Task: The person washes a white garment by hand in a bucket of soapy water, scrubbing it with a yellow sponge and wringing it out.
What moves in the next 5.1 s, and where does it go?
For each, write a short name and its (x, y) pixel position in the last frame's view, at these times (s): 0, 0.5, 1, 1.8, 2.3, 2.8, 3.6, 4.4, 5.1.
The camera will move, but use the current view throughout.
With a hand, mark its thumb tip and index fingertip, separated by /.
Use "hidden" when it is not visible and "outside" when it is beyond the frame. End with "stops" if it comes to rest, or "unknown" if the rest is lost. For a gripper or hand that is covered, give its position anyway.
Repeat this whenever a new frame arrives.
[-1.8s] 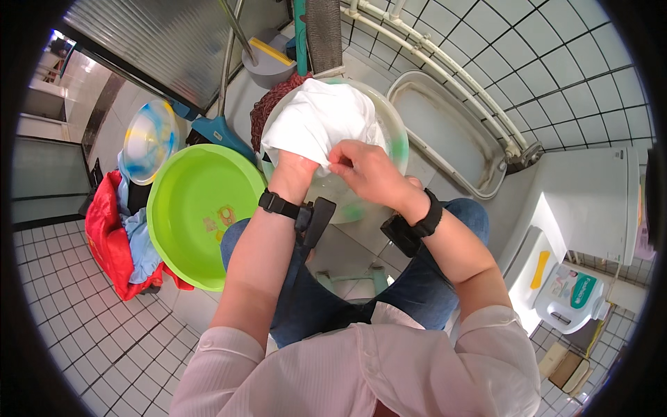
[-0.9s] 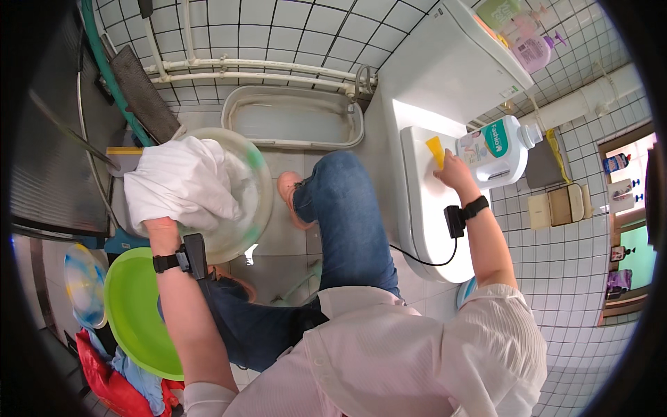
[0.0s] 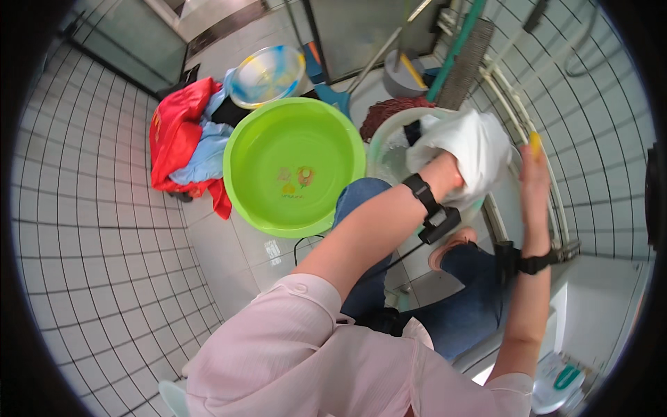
white garment with dark trim: (467, 148) (441, 142) (471, 143) (457, 138) (433, 141) (441, 144) (445, 137) (437, 133) (445, 136)
yellow sponge: (535, 144) (475, 115) (520, 138) (499, 147) (477, 113) (468, 125) (481, 135) (474, 135) (481, 121)
left hand: (482, 142)/(490, 131) (472, 129)/(482, 141) (485, 129)/(491, 138) (484, 145)/(477, 141) (445, 118)/(468, 117) (450, 123)/(471, 121) (467, 123)/(480, 131) (442, 112)/(460, 113) (446, 113)/(471, 115)
right hand: (529, 153)/(527, 152) (482, 124)/(478, 119) (508, 138)/(505, 135) (491, 163)/(500, 138) (443, 112)/(471, 104) (463, 120)/(470, 121) (470, 163)/(475, 124) (477, 158)/(478, 139) (474, 149)/(484, 108)

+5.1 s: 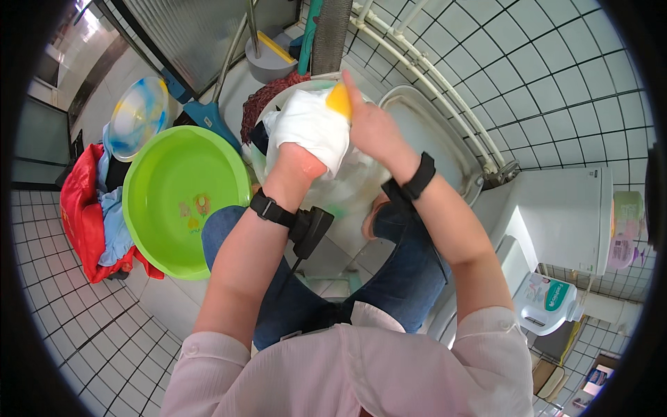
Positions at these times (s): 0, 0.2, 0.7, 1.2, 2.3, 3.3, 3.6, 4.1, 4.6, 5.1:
white garment with dark trim: (311, 125) (299, 117) (299, 124) (300, 123) (304, 111) (300, 111) (293, 113) (309, 125) (307, 120) (324, 136)
yellow sponge: (339, 100) (314, 136) (329, 119) (331, 108) (308, 139) (324, 122) (317, 125) (346, 99) (449, 130) (512, 263)
left hand: (305, 98)/(334, 89) (297, 100)/(322, 91) (305, 101)/(330, 95) (309, 97)/(333, 89) (301, 94)/(328, 89) (293, 93)/(324, 82) (292, 96)/(319, 84) (327, 100)/(347, 91) (289, 89)/(313, 77) (312, 95)/(322, 95)
right hand: (353, 123)/(352, 72) (331, 161)/(324, 109) (344, 148)/(341, 97) (355, 122)/(342, 74) (326, 163)/(321, 108) (332, 140)/(341, 88) (334, 146)/(333, 90) (353, 121)/(364, 77) (448, 144)/(455, 126) (517, 262)/(518, 271)

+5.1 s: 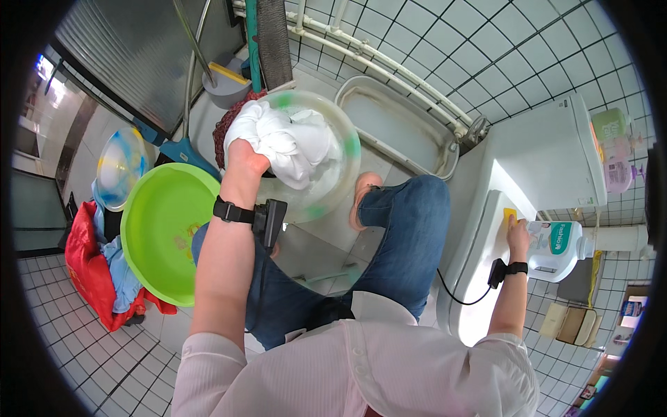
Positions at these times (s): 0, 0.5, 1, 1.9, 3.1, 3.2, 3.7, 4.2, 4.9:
white garment with dark trim: (279, 139) (282, 140) (290, 134) (280, 139) (282, 136) (271, 140) (285, 130) (273, 134) (293, 143)
yellow sponge: (509, 218) (509, 230) (508, 237) stops
left hand: (259, 105)/(268, 103) (283, 114)/(292, 108) (263, 99)/(287, 93) (286, 121)/(301, 125) (287, 121)/(306, 118) (272, 133)/(288, 132) (267, 103)/(288, 97) (277, 140)/(287, 129) (284, 125)/(297, 121)
right hand: (513, 215)/(518, 224) (519, 234)/(521, 228) (374, 140)/(366, 138) (291, 111)/(302, 110) (292, 111)/(296, 98) (278, 132)/(284, 122) (306, 90)/(286, 104) (272, 128)/(280, 114) (292, 112)/(288, 121)

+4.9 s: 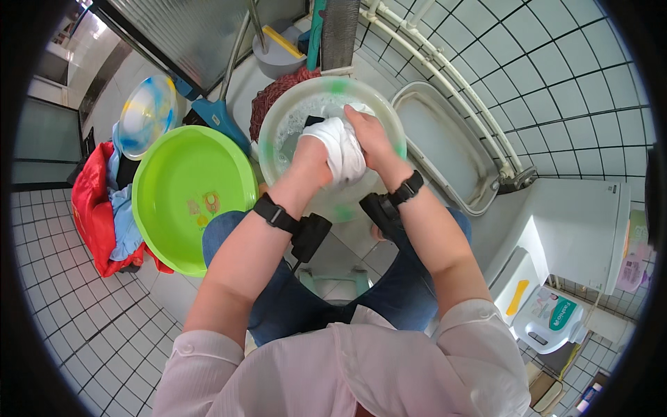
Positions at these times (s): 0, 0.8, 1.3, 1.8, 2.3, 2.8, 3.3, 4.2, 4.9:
white garment with dark trim: (340, 144) (368, 134) (331, 120) (349, 130) (358, 142) (332, 125) (328, 116) (343, 119) (340, 123)
left hand: (335, 122)/(351, 121) (332, 126)/(354, 134) (336, 118)/(369, 123) (318, 118)/(346, 119) (331, 109)/(366, 112) (313, 93)/(330, 97) (315, 91)/(321, 84) (327, 119)/(349, 118) (309, 116)/(325, 116)
right hand: (347, 109)/(339, 116) (404, 99)/(393, 96) (346, 119)/(353, 94) (329, 129)/(332, 104) (364, 104)/(348, 86) (335, 154)/(340, 106) (367, 116)/(358, 98) (342, 102)/(356, 93) (322, 130)/(331, 125)

